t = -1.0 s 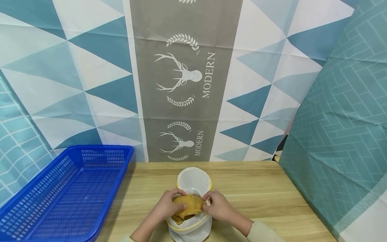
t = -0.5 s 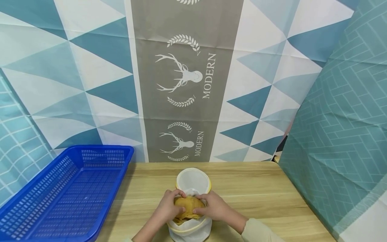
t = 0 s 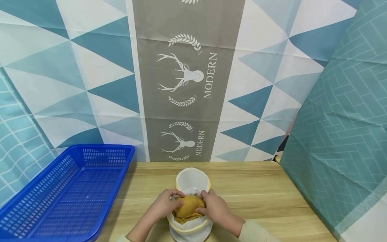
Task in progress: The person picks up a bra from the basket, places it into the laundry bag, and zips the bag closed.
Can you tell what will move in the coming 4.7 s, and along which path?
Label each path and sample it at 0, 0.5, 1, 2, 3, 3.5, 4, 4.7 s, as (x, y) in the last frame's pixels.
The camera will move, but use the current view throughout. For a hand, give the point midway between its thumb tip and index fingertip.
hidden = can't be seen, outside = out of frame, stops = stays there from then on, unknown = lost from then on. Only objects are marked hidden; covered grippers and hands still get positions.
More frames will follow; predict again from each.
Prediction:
left hand: (180, 203) (179, 210) (182, 207) (179, 206) (186, 206) (185, 211) stops
right hand: (194, 209) (195, 214) (199, 213) (189, 209) (191, 214) (198, 202) (200, 206) (196, 209)

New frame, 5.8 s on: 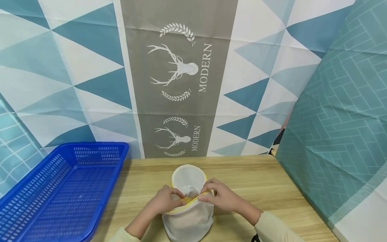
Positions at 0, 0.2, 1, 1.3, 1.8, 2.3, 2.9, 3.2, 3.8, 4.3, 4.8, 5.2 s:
white mesh laundry bag with yellow zipper: (189, 207) (189, 206) (190, 203) (190, 201) (190, 200) (190, 200) (190, 199) (190, 198) (190, 196) (190, 198) (190, 199) (191, 201)
left hand: (181, 204) (181, 200) (169, 181) (164, 181) (167, 179) (168, 181) (169, 179) (168, 178) (167, 175) (166, 175) (165, 177) (166, 180)
right hand: (196, 200) (199, 194) (205, 180) (208, 177) (206, 178) (204, 180) (203, 181) (203, 180) (204, 175) (203, 176) (203, 177) (205, 180)

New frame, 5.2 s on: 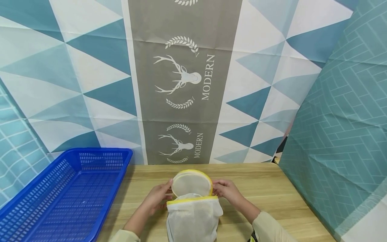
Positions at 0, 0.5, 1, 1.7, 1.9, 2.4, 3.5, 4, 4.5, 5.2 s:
white mesh laundry bag with yellow zipper: (193, 208) (193, 210) (194, 211) (194, 216) (194, 217) (194, 217) (194, 213) stops
left hand: (168, 185) (168, 188) (169, 192) (173, 198) (172, 200) (172, 197) (174, 189) (180, 187) (185, 188) (183, 185)
right hand: (208, 187) (209, 189) (211, 192) (212, 198) (211, 194) (200, 188) (192, 188) (191, 188) (188, 188) (187, 188)

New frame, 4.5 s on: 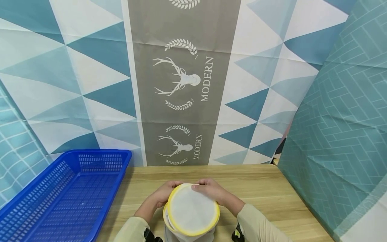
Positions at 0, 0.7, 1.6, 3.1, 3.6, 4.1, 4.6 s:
left hand: (184, 189) (182, 186) (179, 184) (177, 185) stops
right hand: (188, 189) (186, 189) (182, 185) (181, 189) stops

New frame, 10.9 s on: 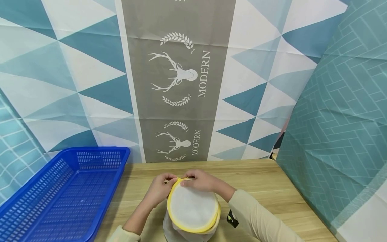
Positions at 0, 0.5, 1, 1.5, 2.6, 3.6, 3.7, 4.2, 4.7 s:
white mesh laundry bag with yellow zipper: (192, 210) (192, 209) (189, 210) (184, 210) (188, 209) (188, 210) (188, 210) (193, 208) (191, 209)
left hand: (173, 181) (173, 179) (172, 179) (177, 176) (182, 176) stops
right hand: (177, 184) (176, 182) (176, 183) (179, 181) (187, 183) (186, 182) (187, 182) (188, 180) (181, 180)

